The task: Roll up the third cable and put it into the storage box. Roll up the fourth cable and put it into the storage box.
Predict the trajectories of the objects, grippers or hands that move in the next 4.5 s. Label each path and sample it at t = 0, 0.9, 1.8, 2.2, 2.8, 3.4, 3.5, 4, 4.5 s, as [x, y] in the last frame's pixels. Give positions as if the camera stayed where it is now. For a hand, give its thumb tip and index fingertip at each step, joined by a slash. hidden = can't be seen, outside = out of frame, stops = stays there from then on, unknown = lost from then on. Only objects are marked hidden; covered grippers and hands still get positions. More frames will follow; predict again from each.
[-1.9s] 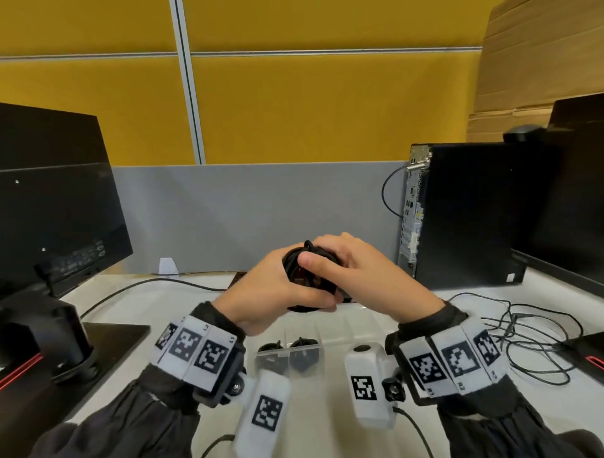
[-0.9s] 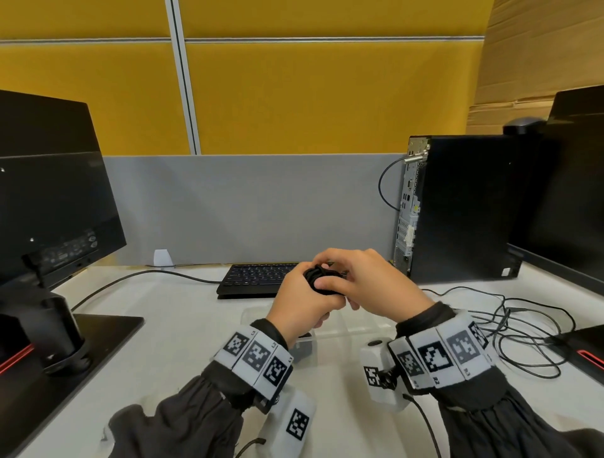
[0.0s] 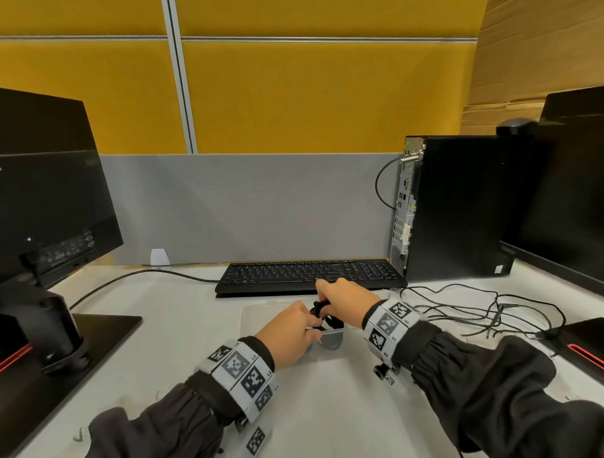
coiled black cable: [327, 318] [329, 332] stops
black USB cable: [477, 311] [477, 311] [462, 306] [431, 295] [408, 409] [343, 266] [337, 258] [334, 226] [333, 156]
thin loose black cable: [491, 315] [491, 315] [483, 335] [494, 368] [432, 441] [418, 433] stops
left hand: [320, 326]/[324, 320] [325, 327]/[325, 331] [363, 281]/[356, 250] [404, 266]/[406, 295] [385, 258]/[380, 280] [305, 273]/[303, 295] [316, 252]/[320, 275] [305, 242]/[289, 262] [371, 254]/[342, 239]
right hand: [320, 310]/[323, 298] [408, 268]/[404, 271] [449, 234]/[445, 243] [515, 146]/[501, 158] [382, 270]/[388, 291] outside/[597, 184] [518, 190]/[541, 179] [410, 203]/[431, 237] [426, 58]/[405, 109]

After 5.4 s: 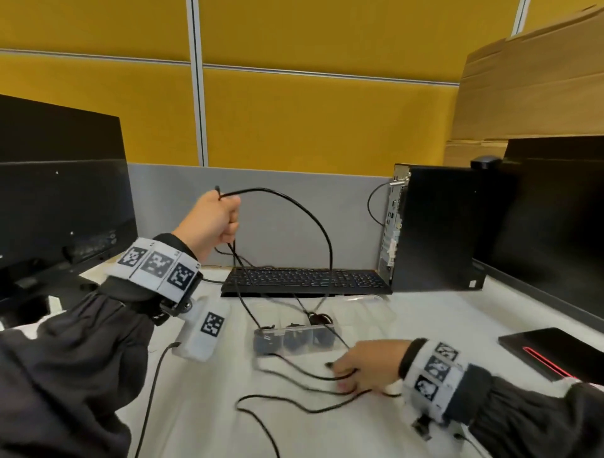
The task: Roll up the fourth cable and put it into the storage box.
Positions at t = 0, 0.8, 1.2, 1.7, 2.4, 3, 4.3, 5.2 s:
black USB cable: [278, 195] [292, 268] [298, 270] [313, 280] [309, 281] [359, 216] [299, 260] [317, 246]
thin loose black cable: [316, 397] [413, 360] [432, 331] [416, 310] stops
left hand: [235, 199]/[228, 205] [277, 230]/[264, 224] [288, 235]/[279, 229] [306, 239]/[303, 232] [277, 211]/[281, 233] [290, 228]/[294, 245] [292, 213]/[307, 210] [315, 230]/[332, 227]
right hand: [351, 375]/[344, 381] [382, 387]/[386, 381] [398, 305]/[383, 283] [316, 262]/[314, 261] [430, 229]/[450, 214] [451, 197]/[440, 207] [303, 276]/[293, 287] [311, 276]/[298, 287]

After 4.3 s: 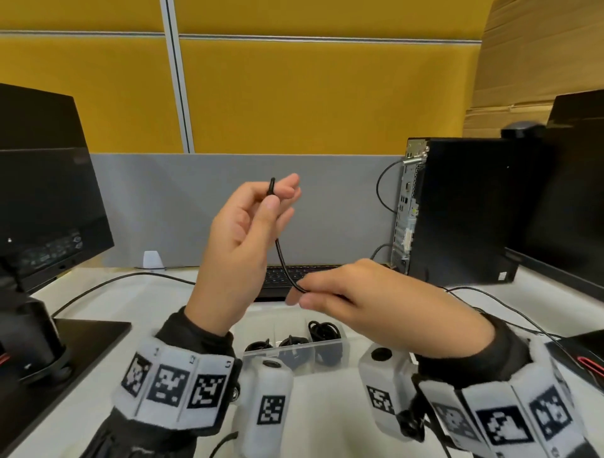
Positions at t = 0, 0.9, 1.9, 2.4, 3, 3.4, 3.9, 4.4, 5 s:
black USB cable: [286, 269] [311, 247] [261, 245] [321, 241] [308, 235] [270, 262] [240, 236] [314, 259] [274, 207]
left hand: [272, 203]/[294, 198] [308, 226]/[332, 221] [286, 230]/[263, 263] [316, 229]/[319, 273] [307, 231]/[316, 248] [298, 259]/[270, 275] [266, 227]/[242, 252] [327, 228]/[324, 266] [282, 206]/[299, 195]
right hand: [292, 293]/[281, 305] [305, 290]/[288, 305] [433, 218]/[442, 197] [357, 209]/[348, 221] [336, 266]/[338, 291] [457, 225]/[460, 250] [512, 221]/[507, 224] [346, 205]/[351, 237] [311, 275]/[310, 288]

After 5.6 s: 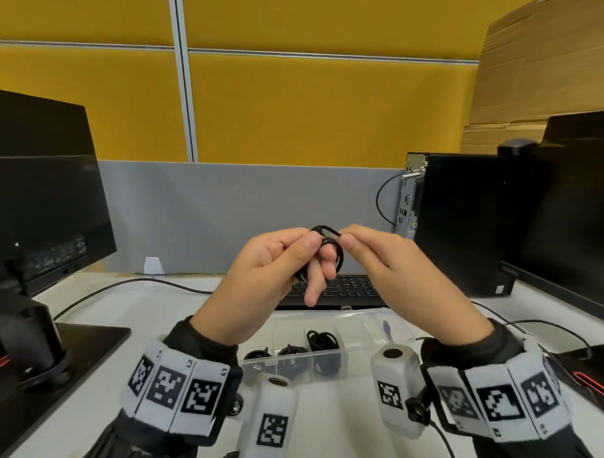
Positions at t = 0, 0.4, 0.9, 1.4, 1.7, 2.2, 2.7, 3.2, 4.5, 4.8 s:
black USB cable: [320, 252] [279, 223] [322, 244] [313, 247] [320, 254] [252, 215] [202, 208] [314, 244] [185, 215] [226, 228]
left hand: [315, 231]/[335, 264] [297, 224]/[308, 237] [321, 239]/[336, 259] [334, 245]/[335, 265] [343, 253]/[339, 278] [233, 197]/[252, 210] [187, 195]/[191, 196] [299, 221]/[320, 242] [208, 206]/[185, 239] [244, 215]/[241, 247]
right hand: [337, 235]/[324, 257] [304, 300]/[297, 320] [354, 258]/[343, 273] [342, 251]/[352, 283] [353, 224]/[342, 243] [354, 269]/[337, 294] [495, 249]/[488, 253] [331, 234]/[319, 210] [503, 185]/[502, 196] [480, 182]/[475, 169]

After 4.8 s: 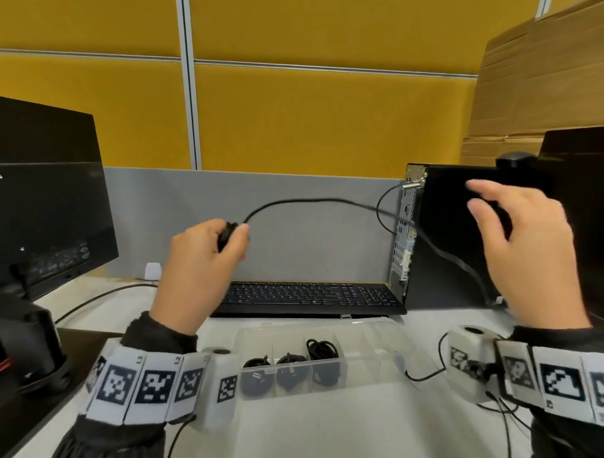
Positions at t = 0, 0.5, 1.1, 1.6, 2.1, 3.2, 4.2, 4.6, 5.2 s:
black USB cable: [229, 236] [306, 259] [257, 220] [318, 266] [273, 213] [267, 229] [302, 241] [322, 252] [318, 269]
left hand: [247, 224]/[243, 256] [301, 229]/[310, 265] [242, 196]/[267, 194] [347, 270]/[342, 284] [255, 200]/[278, 210] [278, 217]/[290, 226] [318, 231]/[315, 249] [326, 251]/[340, 259] [318, 243]/[319, 276]
right hand: [477, 196]/[473, 182] [360, 228]/[348, 210] [299, 297]/[290, 282] [339, 242]/[352, 242] [348, 265]/[323, 267] [306, 315]/[292, 321] [310, 244]/[305, 272] [330, 243]/[333, 270] [340, 249]/[345, 282]

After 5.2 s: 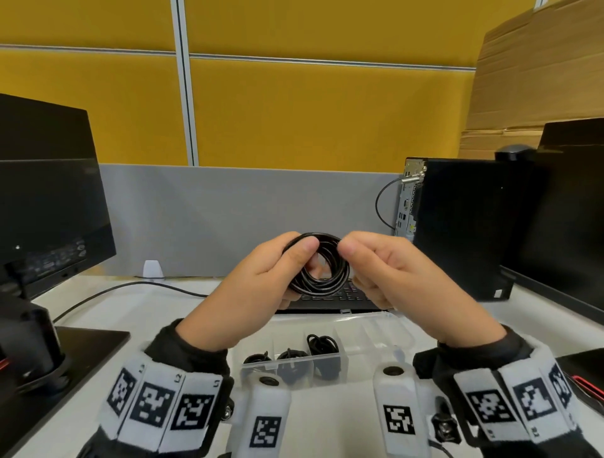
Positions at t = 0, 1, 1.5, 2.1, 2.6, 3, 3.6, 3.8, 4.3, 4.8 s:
black USB cable: [318, 263] [321, 255] [312, 256] [294, 249] [305, 251] [316, 261] [324, 257] [321, 257] [317, 251] [318, 257]
left hand: [318, 237]/[319, 270] [308, 225]/[332, 251] [305, 233]/[320, 253] [293, 229]/[291, 244] [310, 234]/[302, 250] [314, 238]/[320, 259] [318, 232]/[325, 255] [316, 236]/[325, 252] [311, 230]/[325, 244] [305, 233]/[315, 255]
right hand: [340, 243]/[346, 277] [320, 254]/[306, 249] [310, 255]/[304, 246] [329, 277]/[303, 265] [312, 254]/[310, 271] [357, 235]/[352, 257] [347, 235]/[329, 235] [343, 236]/[324, 234] [334, 239]/[312, 236] [301, 263]/[302, 241]

